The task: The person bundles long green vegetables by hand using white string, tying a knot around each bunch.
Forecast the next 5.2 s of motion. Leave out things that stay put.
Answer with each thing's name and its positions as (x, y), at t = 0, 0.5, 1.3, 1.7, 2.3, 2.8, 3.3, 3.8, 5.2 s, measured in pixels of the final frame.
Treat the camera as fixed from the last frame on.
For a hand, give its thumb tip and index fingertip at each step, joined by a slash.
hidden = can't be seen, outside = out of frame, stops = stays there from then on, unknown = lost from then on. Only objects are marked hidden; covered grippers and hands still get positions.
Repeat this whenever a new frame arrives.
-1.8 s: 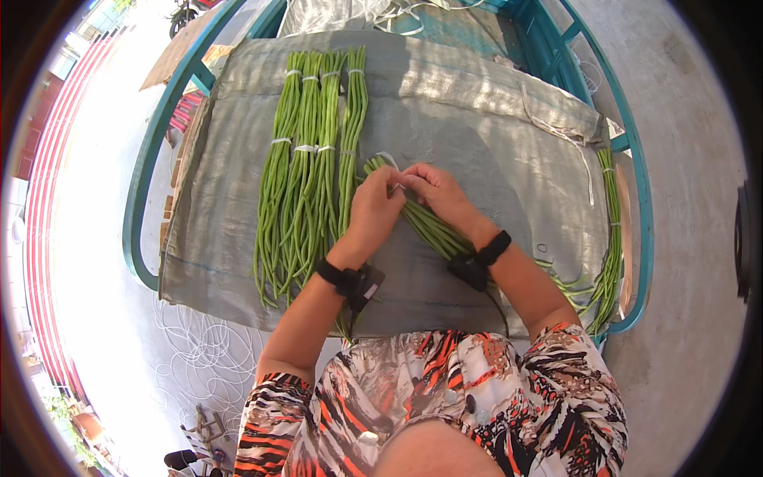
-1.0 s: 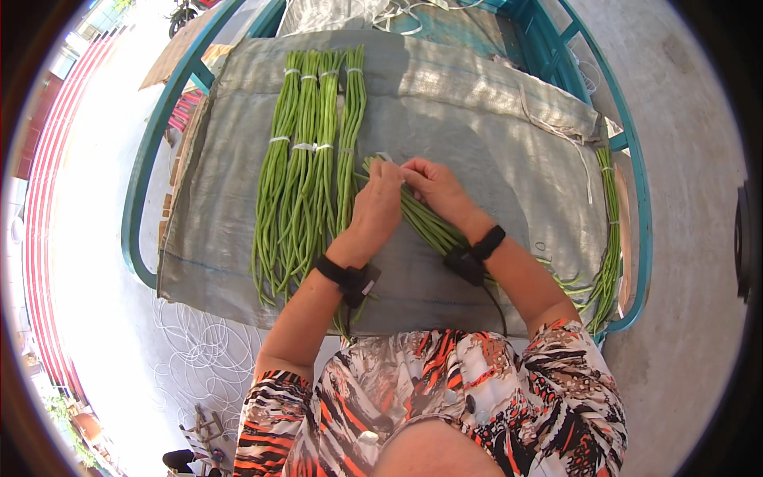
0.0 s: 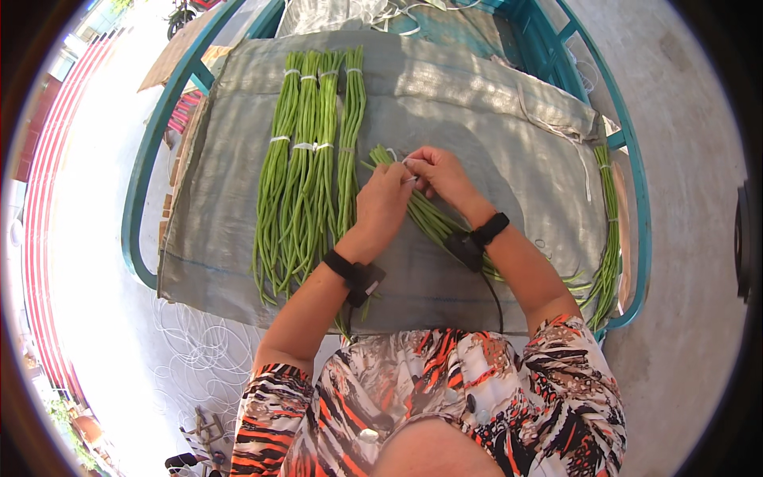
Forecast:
bunch of long green beans: (444, 230) (443, 224) (460, 246) (460, 246) (463, 248) (441, 230) (433, 221) (430, 222) (422, 223)
white string: (402, 171) (404, 165) (408, 171) (408, 171) (408, 171) (414, 138) (425, 115) stops
white string: (579, 153) (579, 153) (579, 153) (556, 164) (549, 173) stops
left hand: (410, 185)/(402, 177) (418, 194)/(418, 191) (407, 228)/(387, 200) (403, 223)/(393, 210) (424, 215)/(429, 213) (414, 194)/(438, 198) (410, 178)/(439, 186) (418, 186)/(432, 190) (421, 182)/(427, 187)
right hand: (411, 163)/(407, 163) (406, 151)/(410, 150) (569, 185)/(580, 178) (544, 208)/(549, 204) (428, 235)/(448, 218) (423, 200)/(432, 191) (451, 200)/(451, 189) (445, 231)/(443, 224) (458, 246)/(462, 234)

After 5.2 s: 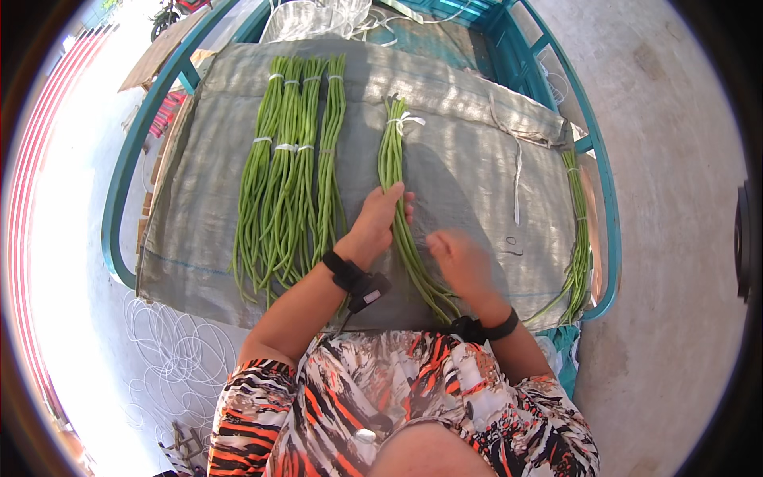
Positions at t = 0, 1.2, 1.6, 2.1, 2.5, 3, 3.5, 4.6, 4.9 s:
white string: (519, 176) (519, 176) (519, 176) (495, 176) (448, 175) (427, 171) (414, 184) (389, 184) (391, 182)
left hand: (400, 185)/(405, 190) (397, 180)/(408, 186) (399, 182)/(404, 187) (398, 177)/(408, 185) (395, 173)/(408, 184) (387, 192)/(390, 194) (371, 177)/(359, 177) (387, 176)/(377, 178) (385, 182)/(379, 175)
right hand: (436, 244)/(440, 234) (410, 233)/(414, 216) (489, 195)/(500, 183) (489, 194)/(488, 197) (418, 189)/(415, 193) (419, 180)/(414, 181) (436, 175)/(424, 174) (398, 189)/(399, 186) (399, 186)/(396, 192)

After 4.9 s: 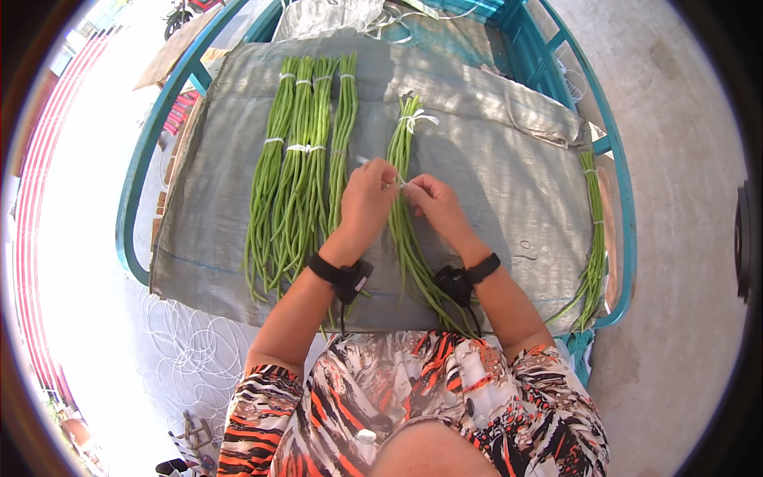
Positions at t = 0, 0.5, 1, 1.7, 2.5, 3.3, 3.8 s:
bunch of long green beans: (399, 219) (401, 222) (400, 222) (400, 221) (410, 221) (422, 218) (423, 217)
white string: (399, 184) (399, 187) (397, 191) (397, 189) (407, 194) (415, 196) (415, 196)
left hand: (394, 183)/(389, 176) (397, 193)/(395, 186) (392, 194)/(388, 185) (384, 194)/(380, 193) (399, 216)/(394, 212) (408, 210)/(407, 203) (426, 196)/(423, 188)
right hand: (409, 188)/(406, 192) (408, 191)/(406, 194) (406, 192)/(405, 195) (410, 188)/(408, 190) (417, 176)/(416, 179) (416, 187)/(430, 180) (432, 177)/(435, 176)

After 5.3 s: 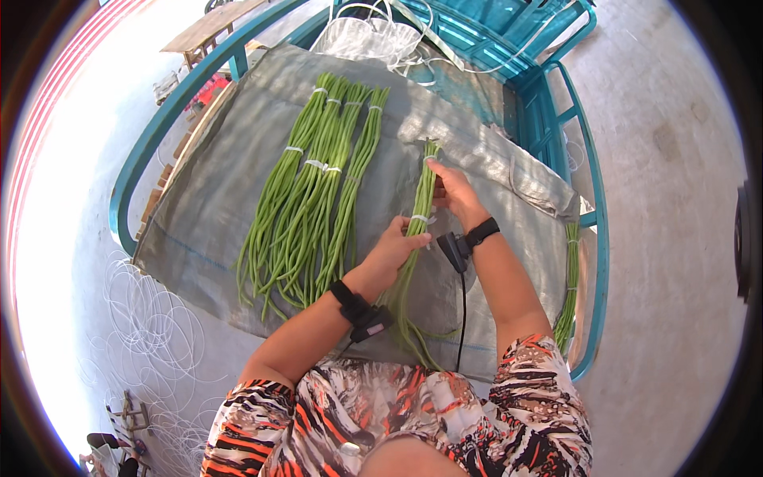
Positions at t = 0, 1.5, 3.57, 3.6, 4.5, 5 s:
bunch of long green beans: (414, 238) (378, 187) (377, 207) (378, 206) (372, 200) (366, 205)
white string: (430, 159) (408, 105) (395, 111) stops
white string: (420, 218) (385, 165) (379, 172) stops
left hand: (430, 233)/(420, 226) (392, 201)/(389, 191) (385, 221)/(386, 208) (385, 220)/(387, 207) (383, 249)/(374, 213) (375, 246)/(369, 213)
right hand: (433, 164)/(428, 176) (408, 120)/(401, 121) (401, 188)/(390, 180) (400, 188)/(389, 180) (391, 188)/(380, 160) (386, 231)/(387, 209)

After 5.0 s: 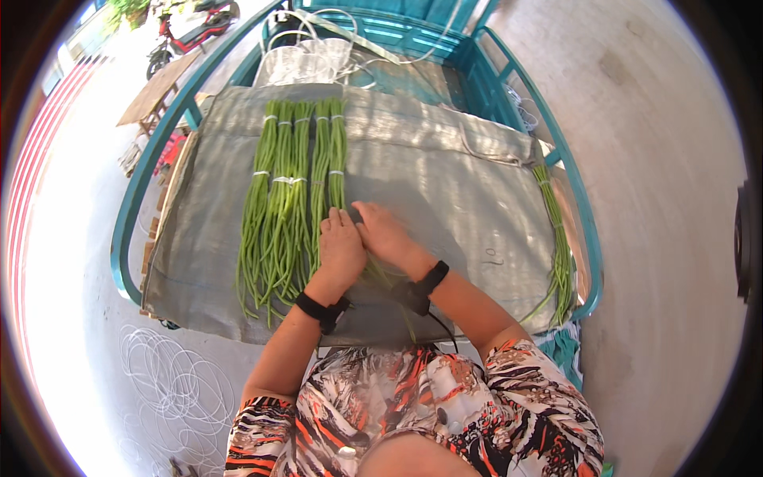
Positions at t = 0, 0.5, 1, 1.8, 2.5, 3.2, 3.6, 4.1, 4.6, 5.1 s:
bunch of long green beans: (337, 205) (345, 219) (351, 217) (339, 217) (338, 209) stops
bunch of long green beans: (559, 236) (559, 236) (566, 247) (557, 234) (527, 240) (509, 251) (506, 248) (510, 236) stops
white string: (558, 224) (558, 224) (558, 224) (555, 218) (524, 222) (506, 234) (507, 227) (508, 218) (508, 218) (519, 213)
white string: (545, 182) (545, 182) (545, 182) (543, 181) (528, 184) (507, 184) (503, 181) (501, 172) stops
left hand: (357, 240)/(342, 212) (354, 288)/(358, 261) (350, 317)/(352, 293) (380, 285)/(370, 267) (447, 289)/(447, 274) (418, 241)/(424, 240) (413, 240)/(420, 239) unknown
right hand: (362, 223)/(357, 204) (392, 284)/(394, 262) (552, 247)/(558, 237) (551, 230)/(560, 227) (518, 236)/(529, 224) (502, 248)/(511, 234) (504, 221)/(509, 218) (537, 186)/(536, 188) (550, 215)/(552, 214) (516, 216)/(517, 217)

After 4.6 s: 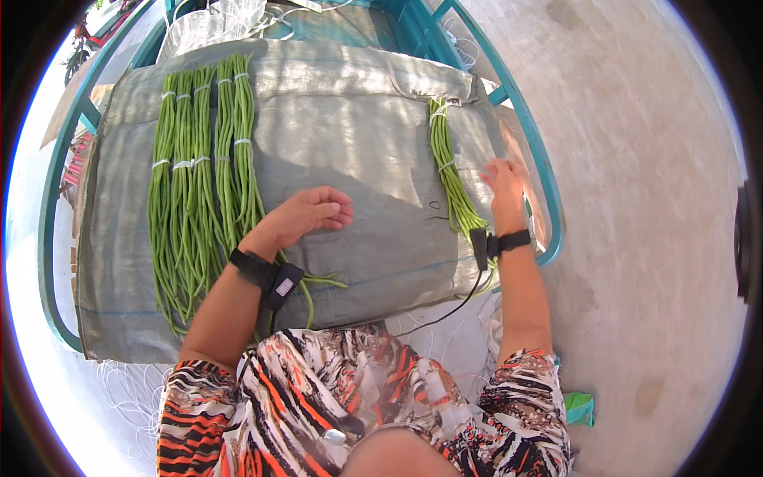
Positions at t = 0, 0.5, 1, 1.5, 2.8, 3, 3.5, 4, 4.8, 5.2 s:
white string: (447, 167) (464, 161) (466, 160) (541, 124) hidden hidden hidden (487, 141) stops
white string: (439, 112) (439, 112) (439, 112) (439, 112) (443, 110) (444, 109) (456, 100) (522, 123) (505, 180) (505, 180)
right hand: (499, 160)/(501, 159) (460, 163)/(460, 164) (458, 161)/(457, 160) (553, 128)/(553, 129) (446, 111)/(450, 114) (448, 104)/(451, 107) (476, 85)/(483, 86) (548, 128)/(549, 129) (440, 164)/(452, 153) (442, 158)/(448, 157)

